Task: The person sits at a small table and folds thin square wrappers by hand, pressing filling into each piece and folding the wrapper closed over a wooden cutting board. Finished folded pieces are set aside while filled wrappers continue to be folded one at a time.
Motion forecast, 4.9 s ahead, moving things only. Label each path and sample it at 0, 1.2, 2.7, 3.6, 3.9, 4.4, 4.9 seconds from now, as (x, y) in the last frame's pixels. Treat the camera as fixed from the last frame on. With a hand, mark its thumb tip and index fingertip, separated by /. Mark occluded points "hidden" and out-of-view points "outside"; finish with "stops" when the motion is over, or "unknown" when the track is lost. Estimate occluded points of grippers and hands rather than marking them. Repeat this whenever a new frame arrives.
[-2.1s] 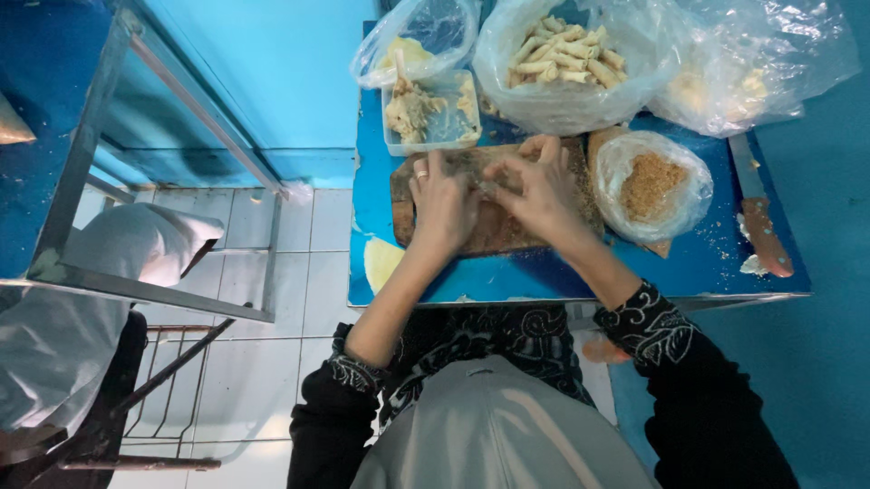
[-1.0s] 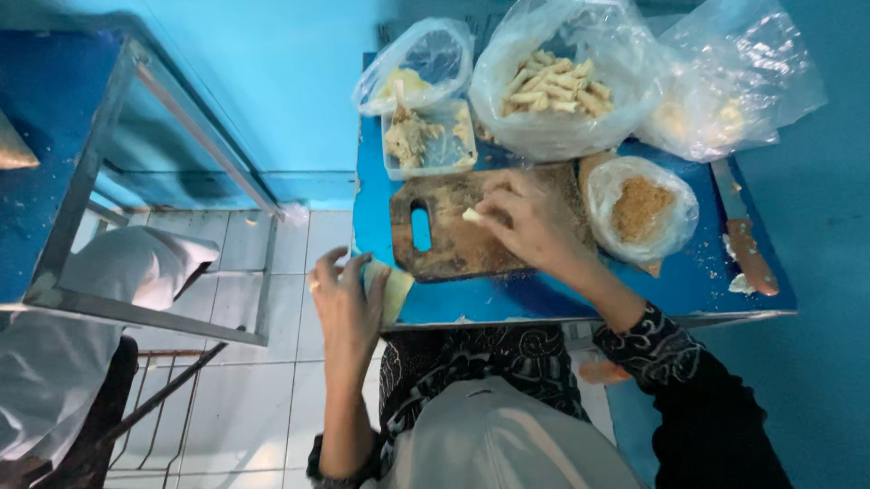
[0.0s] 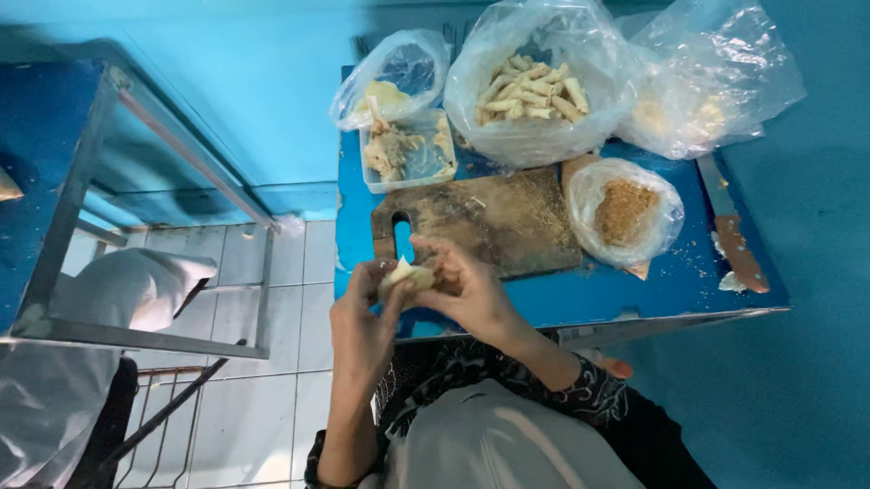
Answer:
thin pale yellow wrapper: (406, 277) hidden (479, 264) (456, 275) (429, 275) (416, 282) (429, 272)
thin pale yellow wrapper: hidden hidden hidden (467, 268) (489, 245) (449, 233) (451, 225)
left hand: (406, 283)/(388, 264) (378, 277)/(374, 270) (463, 275)/(473, 269) (452, 281)/(446, 284) (416, 280)/(415, 279) (390, 280)/(403, 280) (437, 286)/(434, 288)
right hand: (417, 299)/(416, 238) (566, 268)/(562, 255) (493, 256)/(484, 247) (475, 281)/(474, 274) (506, 236)/(503, 228) (465, 258)/(461, 236) (452, 297)/(448, 273)

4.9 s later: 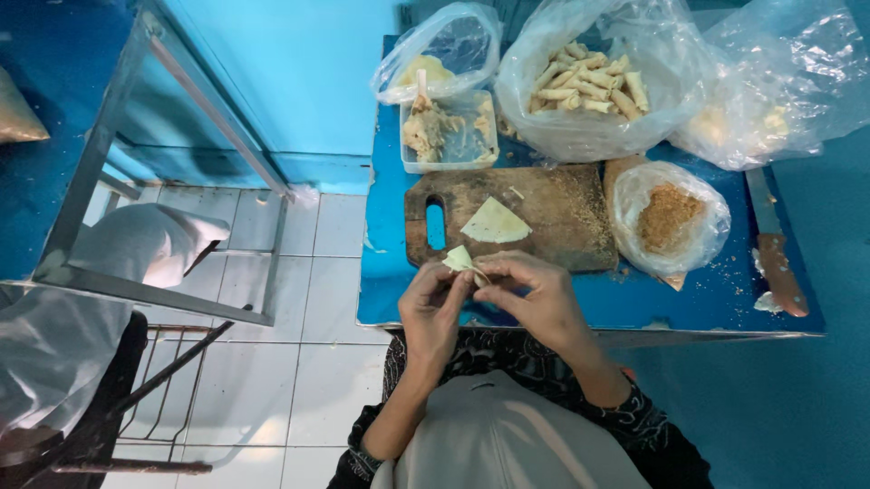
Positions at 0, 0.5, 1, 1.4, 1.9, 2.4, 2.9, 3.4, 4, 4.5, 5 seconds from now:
thin pale yellow wrapper: (461, 261) (454, 273) (432, 259) (493, 269) (503, 285) (499, 247) stops
thin pale yellow wrapper: (469, 266) (523, 248) (491, 232) stops
left hand: (469, 276)/(466, 277) (437, 276)/(440, 269) (418, 272)/(425, 267) (481, 291)/(480, 283) (481, 282)/(468, 272) (481, 256)/(482, 223) (486, 264)/(488, 246) (485, 262)/(487, 242) (485, 265)/(487, 239) (471, 257)/(476, 244) (473, 259)/(464, 252)
right hand: (485, 288)/(482, 264) (549, 239)/(543, 232) (488, 261)/(491, 242) (509, 273)/(509, 233) (516, 279)/(526, 240) (507, 248)/(518, 207) (511, 182)/(482, 155) (499, 159)/(485, 148) (529, 232)/(483, 207) (531, 283)/(501, 247) (655, 232)/(655, 208)

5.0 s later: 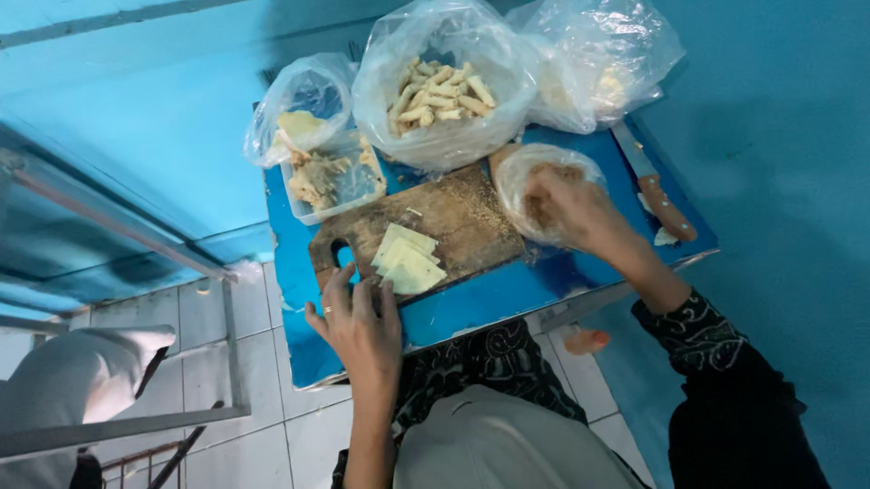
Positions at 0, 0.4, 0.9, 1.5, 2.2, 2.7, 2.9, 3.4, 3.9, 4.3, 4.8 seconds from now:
left hand: (388, 286)/(376, 283) (394, 288)/(381, 288) (390, 287)/(383, 286) (398, 287)/(394, 277) (394, 283)/(385, 263) (395, 291)/(393, 281) (388, 299)/(394, 282) (401, 276)/(390, 275) (398, 280)/(391, 273) (400, 270)/(394, 266) (402, 270)/(394, 268)
right hand: (544, 207)/(536, 186) (537, 216)/(545, 192) (408, 277)/(408, 262) (433, 277)/(440, 264) (427, 276)/(428, 263) (426, 286)/(418, 271) (426, 304)/(425, 278) (429, 271)/(438, 260) (434, 277)/(429, 264) (425, 257)/(429, 245) (421, 260)/(424, 253)

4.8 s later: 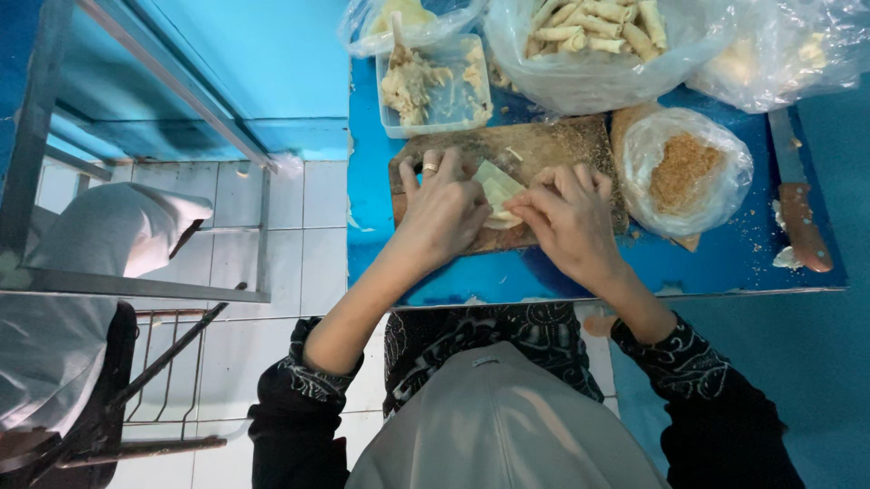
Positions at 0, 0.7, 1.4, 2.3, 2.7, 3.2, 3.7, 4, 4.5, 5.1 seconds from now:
thin pale yellow wrapper: (499, 208) (499, 203) (497, 196) (507, 167) (571, 72) hidden hidden hidden hidden hidden
left hand: (484, 215)/(476, 210) (487, 215)/(481, 210) (483, 206)/(481, 202) (481, 215)/(471, 156) (493, 206)/(459, 162) (463, 225)/(451, 210) (467, 220)/(454, 208) (470, 214)/(453, 201) (462, 217)/(455, 211) (477, 206)/(475, 193)
right hand: (511, 210)/(517, 202) (510, 219)/(516, 209) (508, 210)/(515, 196) (516, 176)/(523, 157) (583, 104)/(587, 88) (680, 155)/(687, 141) (655, 187)/(675, 171) (538, 196)/(555, 183) (528, 198)/(542, 188) (519, 211)/(530, 197)

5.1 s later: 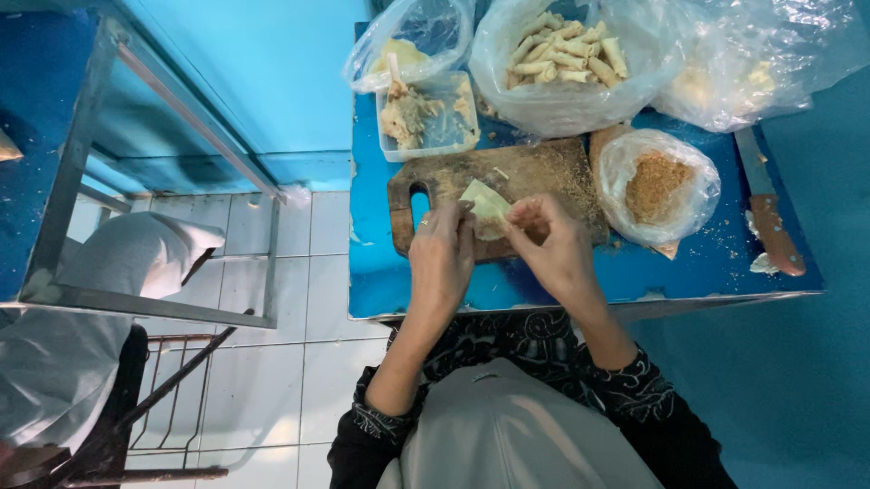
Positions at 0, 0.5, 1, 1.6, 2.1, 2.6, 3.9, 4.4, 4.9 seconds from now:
left hand: (468, 222)/(465, 209) (468, 225)/(467, 208) (464, 239)/(470, 226) (472, 227)/(468, 217) (469, 226)/(467, 217) (466, 209)/(462, 204) (472, 217)/(471, 209) stops
right hand: (508, 226)/(517, 213) (498, 224)/(505, 210) (506, 230)/(501, 219) (492, 220)/(501, 211) (497, 228)/(504, 212) (495, 208)/(500, 201) (493, 217)/(495, 208) (490, 219)/(495, 208) (488, 223)/(496, 208)

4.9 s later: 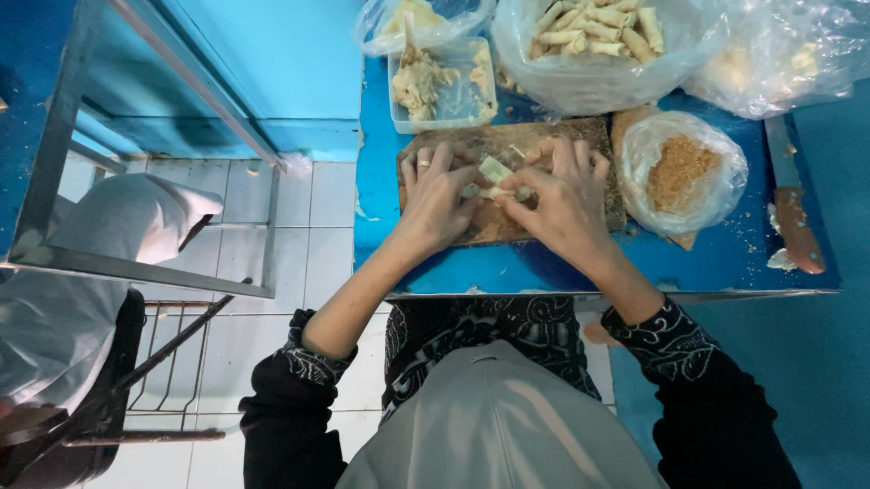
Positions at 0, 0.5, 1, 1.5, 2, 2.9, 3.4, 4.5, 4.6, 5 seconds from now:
left hand: (475, 203)/(484, 187) (478, 201)/(482, 187) (479, 215)/(480, 204) (478, 195)/(476, 186) (477, 186)/(479, 170) (477, 157)/(471, 136) (498, 183)/(497, 167) (476, 191)/(466, 188) (474, 191)/(464, 187) (466, 192)/(459, 182)
right hand: (500, 202)/(509, 187) (505, 200)/(510, 186) (507, 199)/(514, 185) (506, 202)/(511, 190) (501, 186)/(515, 173) (499, 163)/(513, 151) (516, 189)/(514, 198) (654, 183)/(661, 173) (649, 200)/(657, 185) (664, 161)/(681, 157)

